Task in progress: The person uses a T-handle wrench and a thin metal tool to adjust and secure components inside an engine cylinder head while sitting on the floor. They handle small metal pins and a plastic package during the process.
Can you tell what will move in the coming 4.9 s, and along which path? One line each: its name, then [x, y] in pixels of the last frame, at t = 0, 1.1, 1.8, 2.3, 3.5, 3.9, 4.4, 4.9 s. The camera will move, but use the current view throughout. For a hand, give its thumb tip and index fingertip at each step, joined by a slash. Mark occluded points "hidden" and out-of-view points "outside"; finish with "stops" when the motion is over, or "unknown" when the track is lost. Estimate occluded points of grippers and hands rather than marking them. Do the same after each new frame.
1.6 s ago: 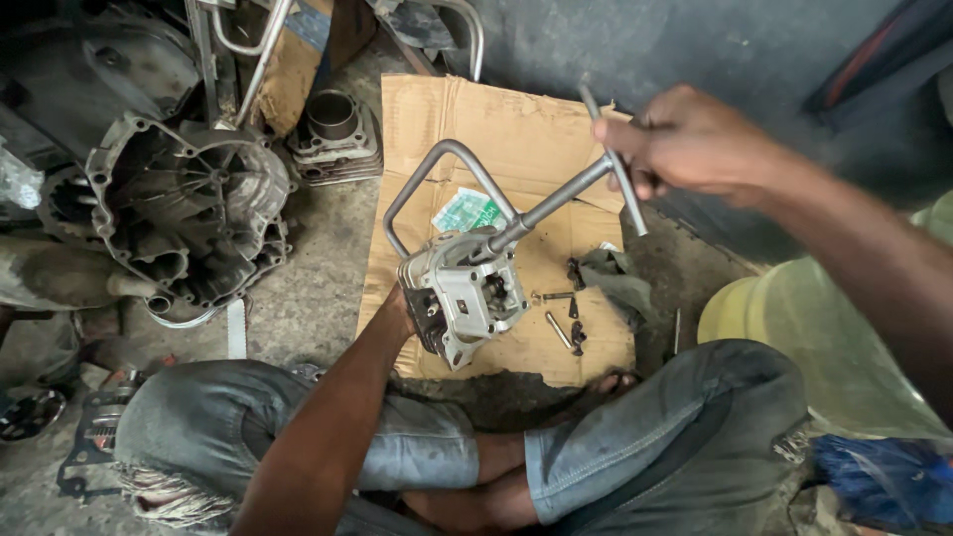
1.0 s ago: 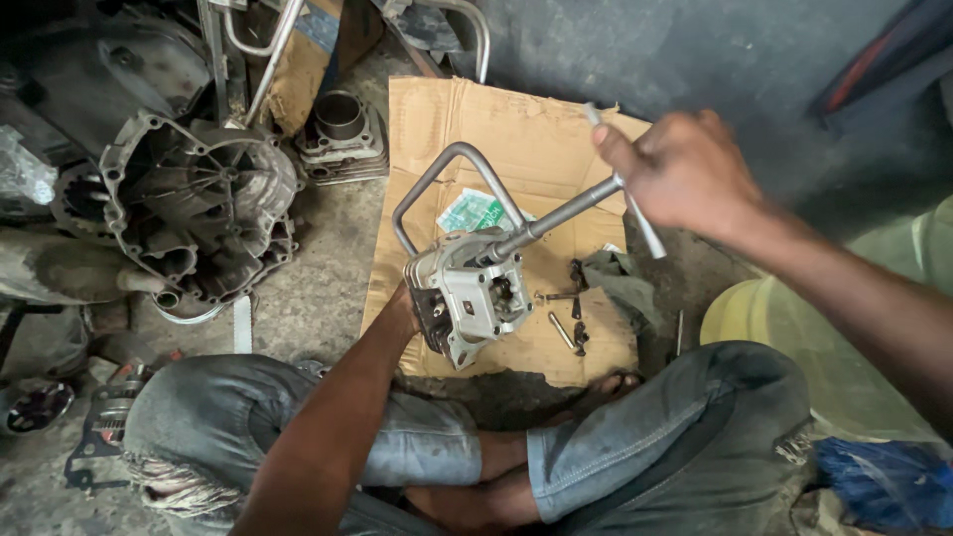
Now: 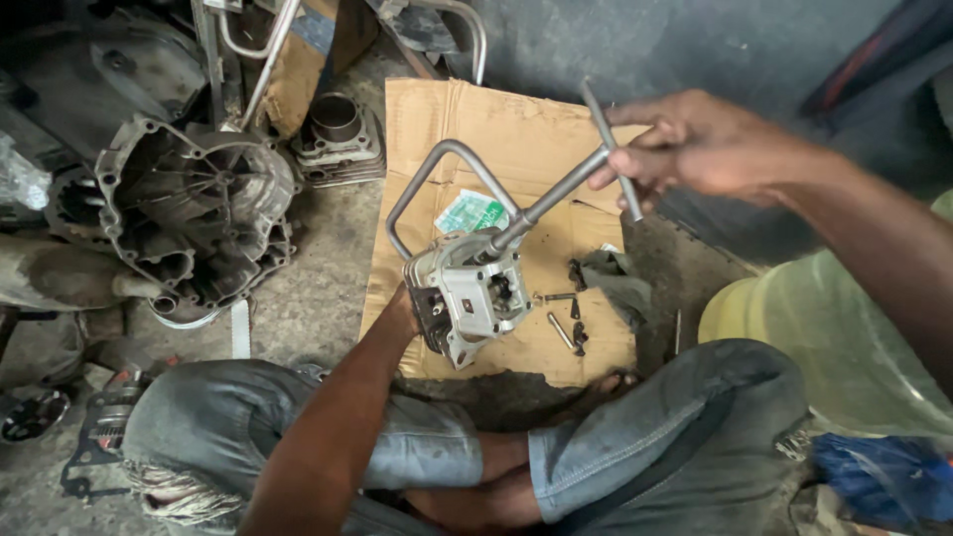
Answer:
T-handle wrench with C-shaped clamp frame: [526, 220] [524, 218] [532, 222] [527, 226] [541, 222] [522, 223] [511, 218] [462, 227]
left hand: [457, 238]/[491, 234] [454, 234]/[493, 241] [453, 233]/[493, 238] [453, 234]/[492, 236] [449, 241]/[485, 241] [437, 245]/[468, 249] [398, 239]/[402, 248] [459, 231]/[452, 236]
right hand: [620, 156]/[607, 123] [623, 185]/[597, 128] [603, 116]/[629, 169] [627, 192]/[610, 151] [646, 186]/[626, 198] [612, 184]/[595, 150] [578, 194]/[568, 151] [460, 245]/[475, 179]

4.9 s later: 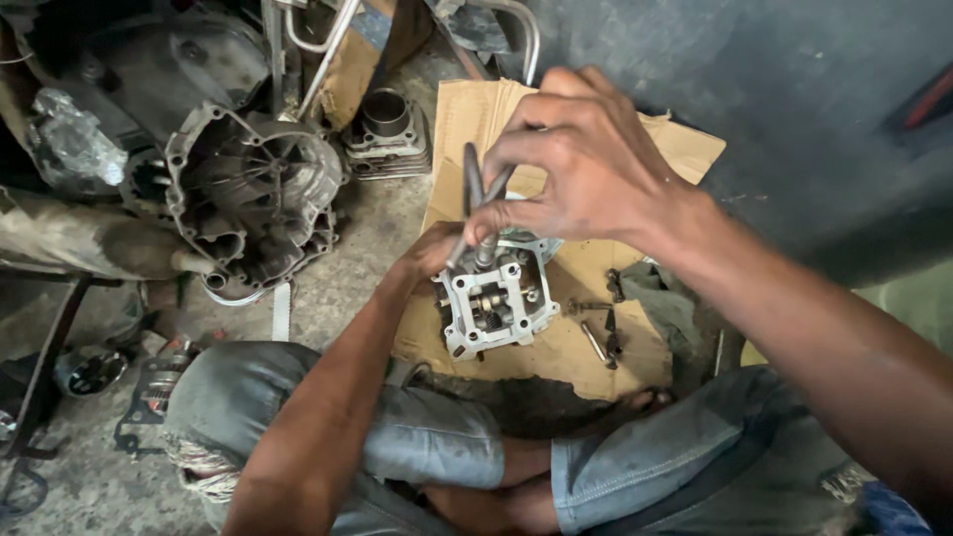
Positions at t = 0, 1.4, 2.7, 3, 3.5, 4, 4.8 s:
aluminium engine cylinder head: [494, 301] [495, 299] [495, 294] [495, 295] [485, 290] [483, 289] [477, 286]
T-handle wrench with C-shaped clamp frame: [484, 226] [498, 255] [494, 227] [499, 228] [503, 213] [496, 216] [479, 208]
green and white plastic pouch: [498, 214] [498, 214] [498, 214] [547, 249] [545, 258] [551, 253] [583, 251]
left hand: [487, 230]/[481, 235] [467, 259]/[491, 223] [478, 262]/[487, 225] [478, 267]/[490, 230] [475, 256]/[496, 223] [476, 255]/[474, 234] [469, 250]/[478, 219]
right hand: [481, 244]/[501, 178] [515, 245]/[486, 171] [602, 229]/[597, 223] [584, 268]/[577, 263] [595, 247]/[596, 243] [577, 246]/[576, 241] [556, 216]/[555, 199]

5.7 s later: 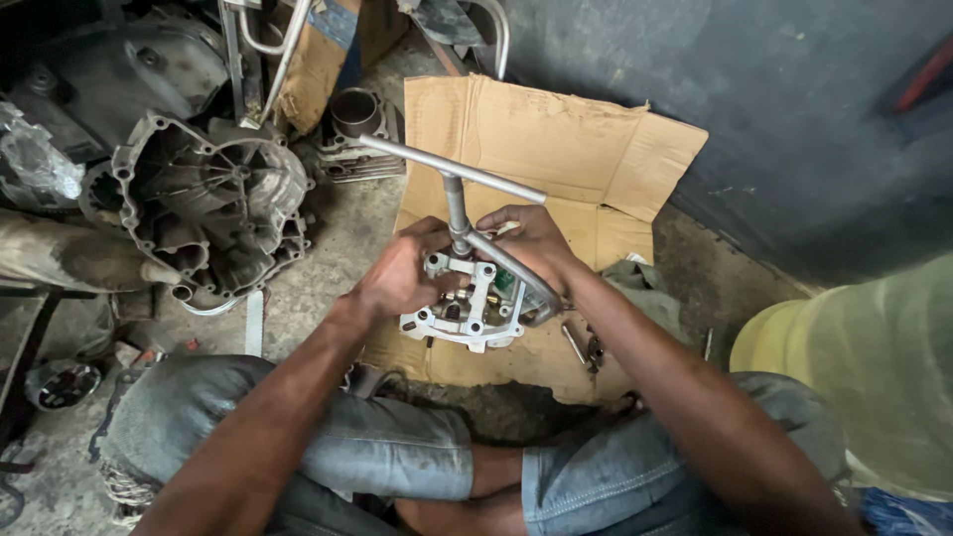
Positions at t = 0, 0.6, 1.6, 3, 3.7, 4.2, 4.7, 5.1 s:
T-handle wrench with C-shaped clamp frame: [460, 228] [460, 228] [460, 228] [460, 228] [435, 228] [464, 236] [519, 225] [524, 231]
left hand: [456, 281]/[459, 239] [448, 275]/[450, 249] [447, 279]/[454, 249] [406, 230]/[416, 191] [427, 233]/[435, 217] [445, 231]/[458, 234] [462, 255]/[465, 235] [471, 259]/[489, 242]
right hand: [478, 250]/[480, 229] [474, 238]/[477, 231] [501, 250]/[489, 245] [491, 247]/[484, 241] [518, 222]/[517, 220] [546, 165]/[550, 163] [505, 77]/[502, 80] [445, 110]/[441, 103]

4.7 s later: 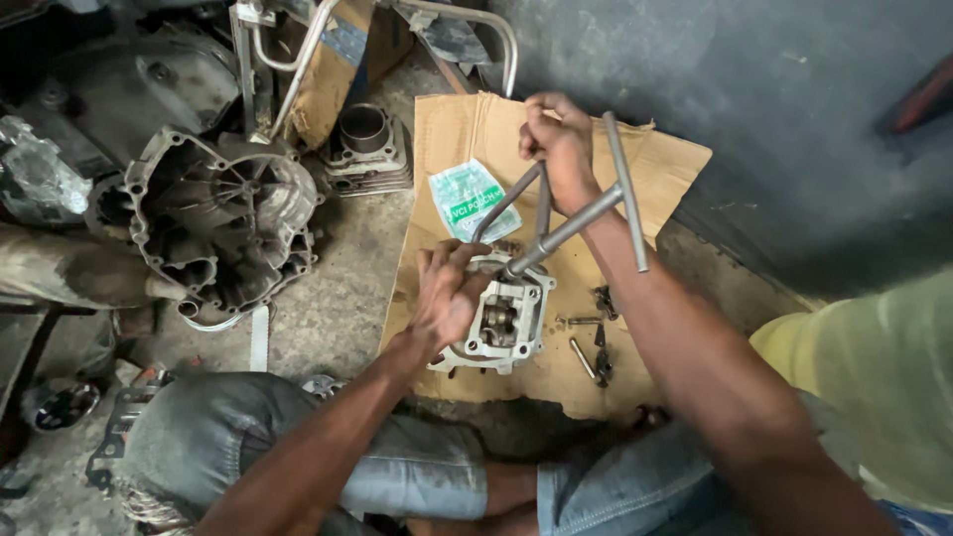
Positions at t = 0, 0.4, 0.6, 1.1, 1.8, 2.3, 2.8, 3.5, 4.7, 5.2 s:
thin green-handled screwdriver: hidden hidden hidden hidden hidden hidden hidden hidden [598, 251] [571, 249]
left hand: [485, 277]/[485, 256] [492, 280]/[508, 262] [496, 278]/[509, 273] [491, 279]/[502, 277] [486, 288]/[497, 282] [488, 285]/[496, 284] [484, 289]/[497, 282] [490, 282]/[497, 285] [493, 277]/[508, 272] [491, 280]/[504, 280]
right hand: [529, 104]/[524, 106] [469, 134]/[464, 127] [525, 163]/[522, 161] [539, 271]/[530, 263] [522, 276]/[516, 273] [516, 270]/[516, 276] [533, 272]/[518, 267] outside [612, 270]/[589, 250] [586, 231]/[577, 227]

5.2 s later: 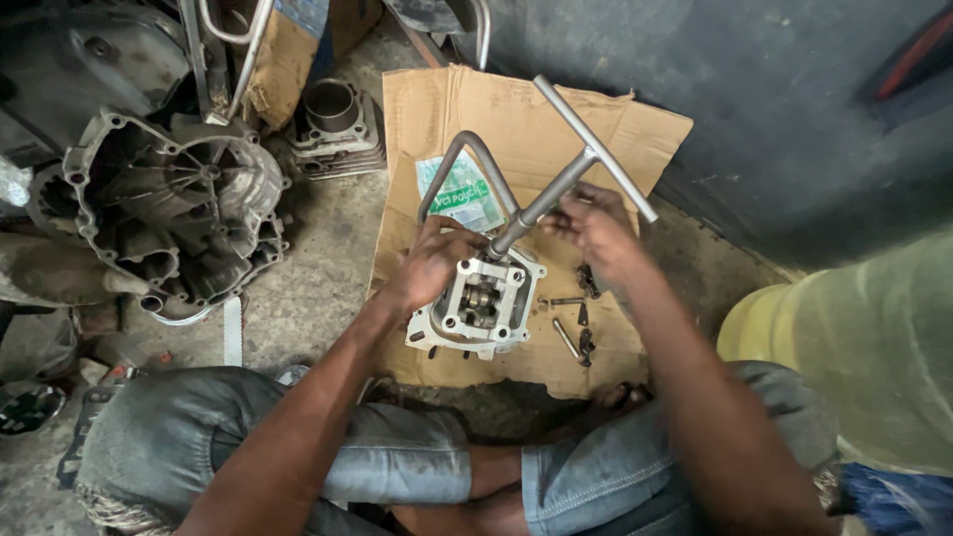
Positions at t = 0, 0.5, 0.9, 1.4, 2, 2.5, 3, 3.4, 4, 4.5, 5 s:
T-handle wrench with C-shaped clamp frame: [524, 219] [524, 219] [524, 219] [524, 219] [524, 219] [524, 219] [524, 219] [524, 219] [524, 219] [499, 217] [466, 219]
thin green-handled screwdriver: [548, 217] [527, 237] [527, 237] [529, 234] [527, 232] [530, 232] [528, 233] [529, 231] [532, 227] [520, 212] [521, 205]
left hand: [467, 253]/[481, 252] [471, 251]/[482, 246] [468, 250]/[481, 245] [468, 251]/[481, 245] [468, 251]/[483, 244] [469, 247]/[484, 241] [468, 250]/[482, 243] [467, 249]/[482, 243] [472, 247]/[487, 246] [454, 256]/[465, 250] [439, 264]/[451, 253]
right hand: [562, 198]/[553, 195] [527, 214]/[518, 206] [527, 212]/[517, 205] [530, 211]/[520, 202] [536, 210]/[522, 203] [536, 212]/[522, 201] [535, 216]/[521, 202] [536, 215]/[522, 205] [544, 210]/[531, 199] [514, 218]/[506, 212] [520, 202]/[511, 198]

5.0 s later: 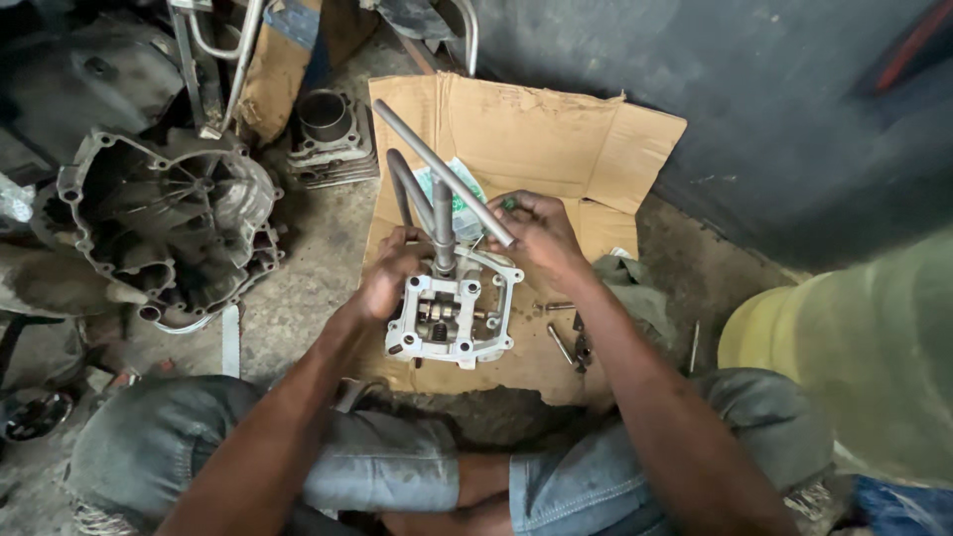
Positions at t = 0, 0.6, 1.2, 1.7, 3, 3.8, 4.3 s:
T-handle wrench with C-shaped clamp frame: [444, 231] [439, 230] [451, 230] [462, 226] [486, 227] stops
thin green-handled screwdriver: [499, 216] [488, 219] [497, 214] [489, 229] [508, 223] [506, 236] [506, 236]
left hand: [421, 276]/[433, 264] [427, 278]/[425, 269] [425, 265]/[434, 268] [428, 263]/[443, 254] [440, 261]/[458, 251] stops

